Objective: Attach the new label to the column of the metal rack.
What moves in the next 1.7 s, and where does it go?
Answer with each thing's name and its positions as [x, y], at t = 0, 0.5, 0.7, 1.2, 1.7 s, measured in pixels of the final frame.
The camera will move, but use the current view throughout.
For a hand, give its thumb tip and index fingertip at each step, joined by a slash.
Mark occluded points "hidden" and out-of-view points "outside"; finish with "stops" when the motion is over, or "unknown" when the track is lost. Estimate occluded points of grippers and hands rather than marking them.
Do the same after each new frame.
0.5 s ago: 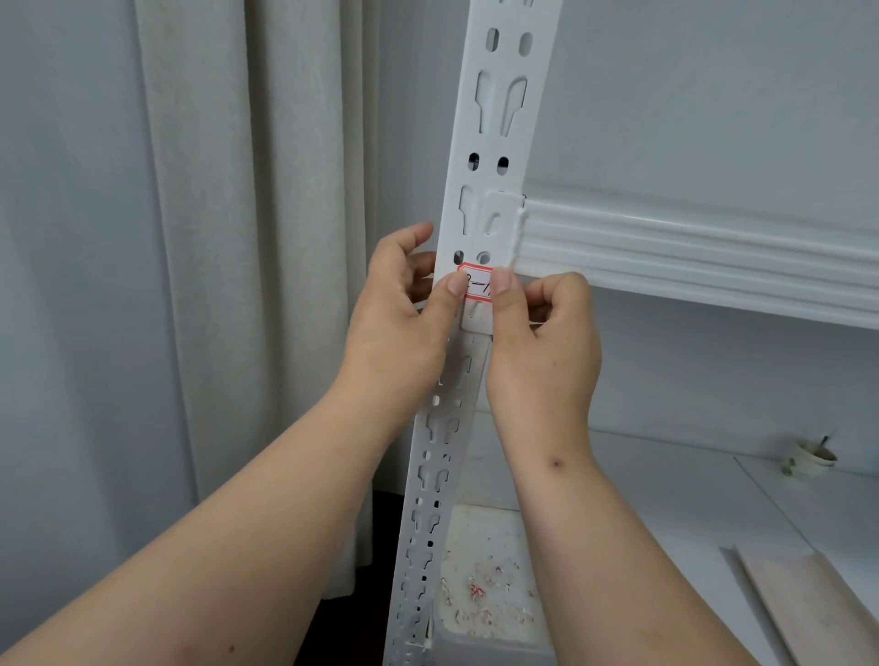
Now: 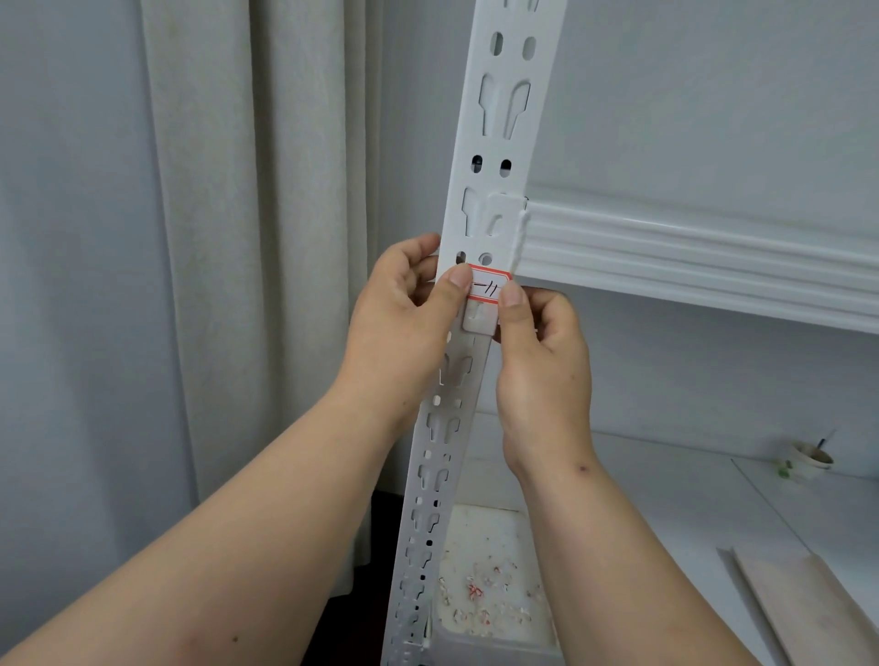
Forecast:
left hand: [458, 272]/[443, 244] [463, 272]/[455, 258] [463, 268]/[457, 257] [461, 285]/[455, 258] [462, 259]/[462, 255]
right hand: [510, 283]/[500, 293] [501, 285]/[475, 285] [496, 285]/[473, 283] [496, 296]/[475, 287] [499, 259]/[485, 283]

